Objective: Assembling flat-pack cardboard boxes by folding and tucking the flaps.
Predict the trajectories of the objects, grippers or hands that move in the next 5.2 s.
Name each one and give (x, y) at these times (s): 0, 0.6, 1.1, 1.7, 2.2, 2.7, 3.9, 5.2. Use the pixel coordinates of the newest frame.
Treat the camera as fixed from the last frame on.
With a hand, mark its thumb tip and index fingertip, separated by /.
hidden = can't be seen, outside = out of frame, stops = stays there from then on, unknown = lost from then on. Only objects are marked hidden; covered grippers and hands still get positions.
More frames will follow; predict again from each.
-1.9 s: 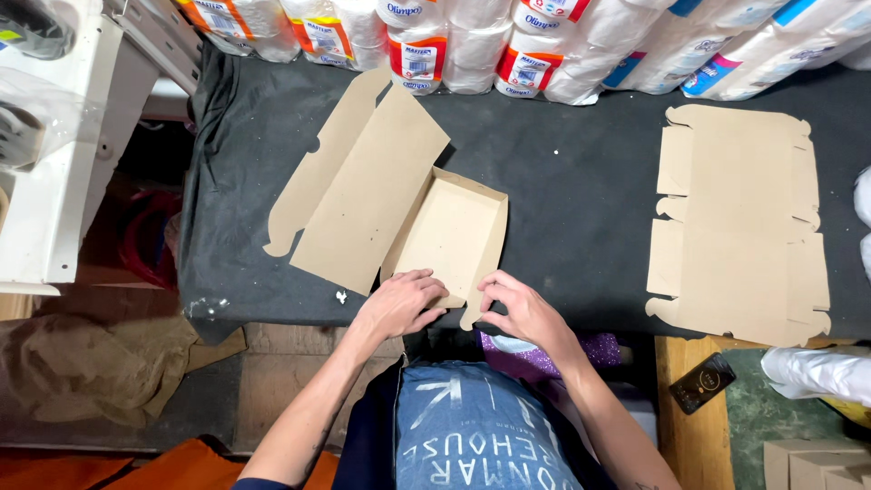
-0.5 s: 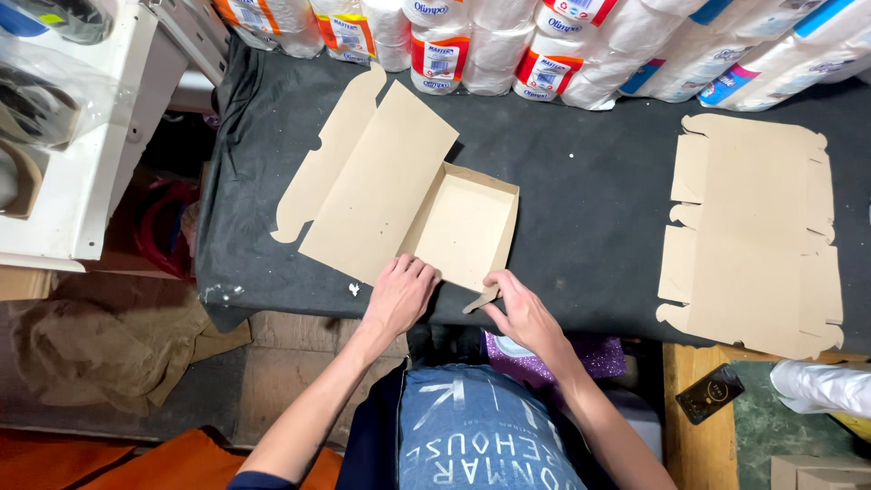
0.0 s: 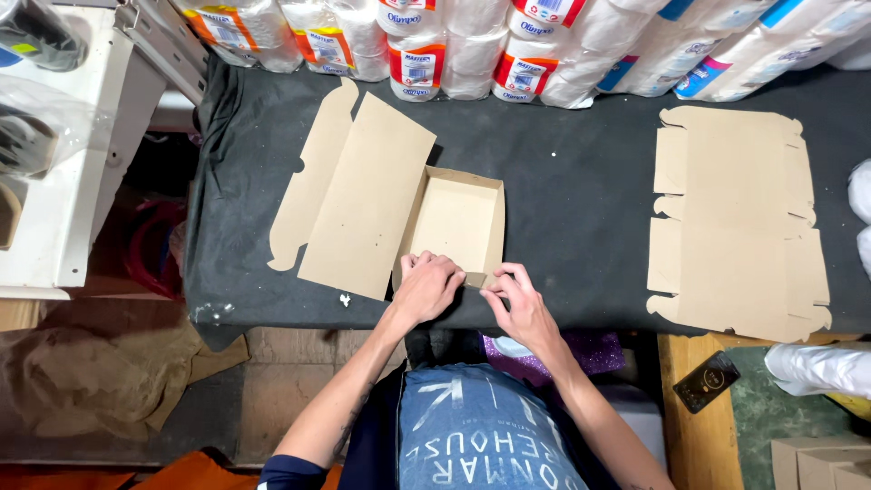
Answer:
brown cardboard box: (401, 211) (401, 210) (396, 206) (393, 207) (396, 205) (408, 203) (432, 223) (434, 210)
left hand: (463, 275)/(457, 285) (459, 278)/(456, 281) (380, 289)/(397, 266) (395, 279)/(399, 273) (397, 272)/(400, 273) (413, 272)/(422, 271) (394, 333)/(389, 283) (373, 272)/(373, 272)
right hand: (483, 295)/(489, 293) (471, 286)/(474, 287) (449, 290)/(471, 290) (436, 287)/(438, 281) (443, 288)/(435, 259) (442, 286)/(433, 262) (423, 323)/(406, 294) (409, 276)/(406, 272)

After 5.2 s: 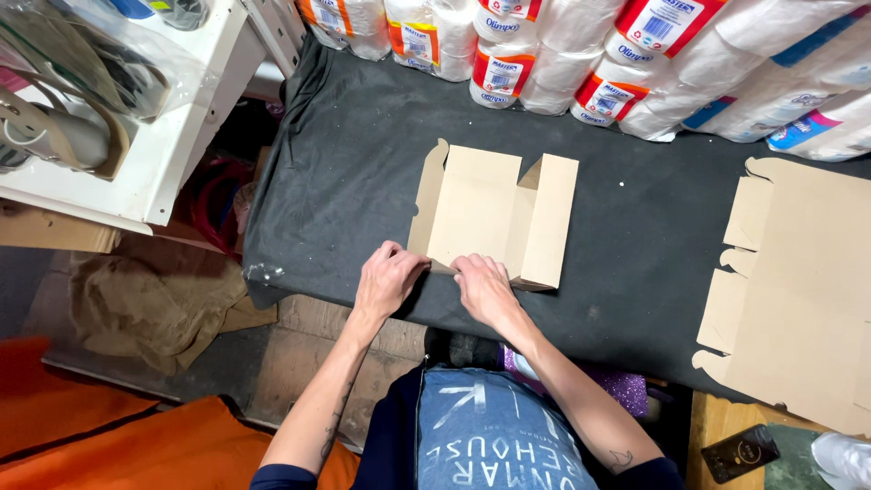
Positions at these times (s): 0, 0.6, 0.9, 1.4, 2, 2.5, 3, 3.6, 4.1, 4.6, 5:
brown cardboard box: (495, 218) (496, 219) (498, 218) (505, 222) (473, 228) (506, 227) (515, 217) stops
left hand: (424, 266)/(424, 266) (428, 270)/(430, 269) (439, 272)/(439, 277) (410, 307)/(433, 260) (472, 311)/(482, 302) (475, 319)/(493, 293) (509, 281)/(503, 283) (513, 277)/(507, 284) (511, 282)/(507, 286) (505, 292)/(504, 292) (468, 246)/(439, 204)
right hand: (457, 277)/(454, 273) (459, 279)/(451, 263) (458, 279)/(450, 262) (466, 303)/(469, 306) (535, 276)/(518, 259) (542, 312)/(537, 297) (542, 321)/(548, 323) (534, 302)/(538, 302) (527, 300)/(529, 298) (527, 304)/(539, 293) (523, 307)/(529, 297)

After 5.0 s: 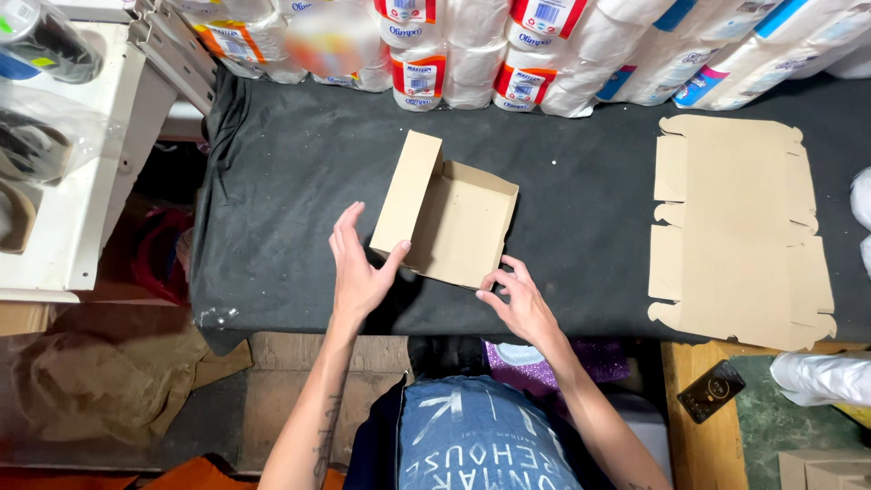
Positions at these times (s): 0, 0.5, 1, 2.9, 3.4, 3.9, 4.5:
brown cardboard box: (445, 214) (451, 203) (455, 208) outside outside outside outside
left hand: (410, 249)/(373, 214) (454, 258)/(429, 211) (455, 268)/(457, 229) unknown
right hand: (479, 298)/(483, 287) (460, 275)/(459, 264) (455, 261)/(500, 216) outside outside (743, 335)/(758, 344) (778, 310)/(778, 325)

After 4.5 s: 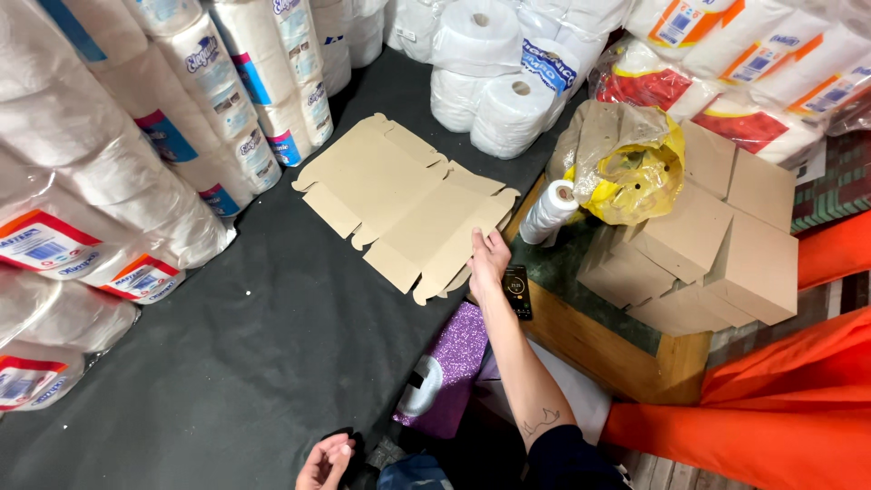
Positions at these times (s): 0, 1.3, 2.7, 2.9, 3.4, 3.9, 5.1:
brown cardboard box: (406, 204) (400, 199) (237, 416) (241, 412) (241, 406) (240, 403) outside
left hand: (347, 448)/(346, 437) (416, 271)/(409, 252) outside outside outside outside outside
right hand: (474, 232)/(489, 234) (448, 248)/(468, 226) (324, 374)/(312, 337) outside outside outside (274, 419)/(247, 435)

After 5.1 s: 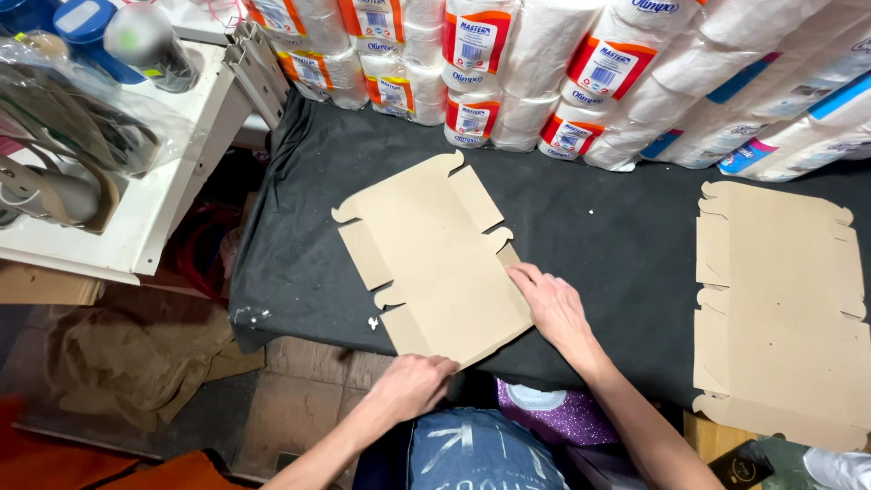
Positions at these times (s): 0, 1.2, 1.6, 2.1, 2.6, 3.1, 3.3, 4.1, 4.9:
brown cardboard box: (435, 261) (473, 260) (475, 259) (474, 258) (486, 259) (480, 256) (479, 252) stops
left hand: (437, 376)/(452, 367) (520, 319)/(518, 322) (526, 333)/(530, 335) (527, 333)/(532, 328) (446, 343)/(460, 303) (448, 294)/(443, 299) (446, 290)/(445, 300) (449, 301)/(457, 293) (384, 334)/(397, 295)
right hand: (526, 299)/(506, 286) (558, 353)/(563, 352) (560, 344)/(561, 341) (548, 343)/(551, 321) (565, 323)/(558, 320) (496, 328)/(491, 314) (488, 320)/(491, 319) (470, 301)/(471, 293) (432, 320)/(424, 295)

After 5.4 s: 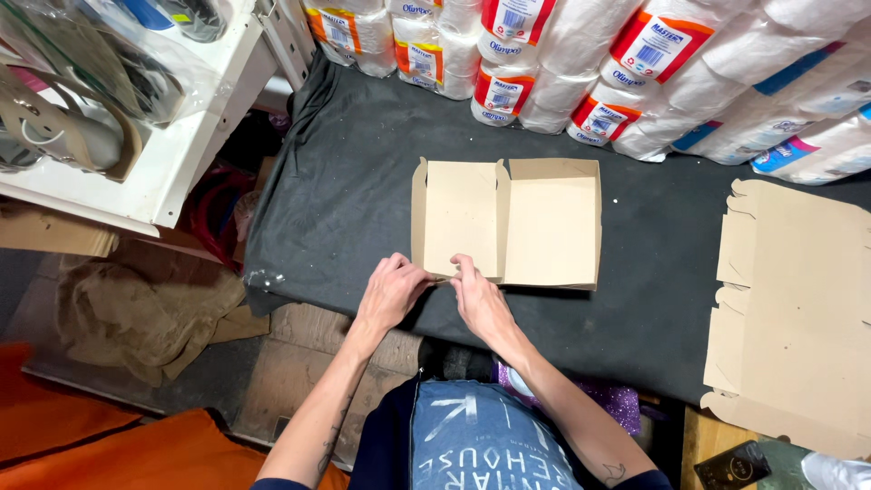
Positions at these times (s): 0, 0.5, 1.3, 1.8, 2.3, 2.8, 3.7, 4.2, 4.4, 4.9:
brown cardboard box: (505, 223) (509, 222) (476, 221) (475, 230) (478, 223) (476, 222) (471, 219) (470, 217) (464, 215) (458, 218)
left hand: (428, 284)/(428, 282) (442, 285)/(438, 278) (438, 330)/(445, 318) (502, 338)/(524, 307) (525, 286)/(519, 291) (521, 281)/(517, 290) (514, 287)/(505, 288) (500, 294)/(499, 290) (468, 315)/(490, 292) (451, 310)/(456, 297)
right hand: (456, 280)/(453, 264) (470, 284)/(461, 273) (545, 276)/(528, 260) (545, 333)/(544, 319) (554, 308)/(550, 307) (554, 294)/(552, 289) (536, 294)/(537, 284) (532, 295)/(528, 293) (524, 295)/(520, 292) (480, 290)/(482, 290)

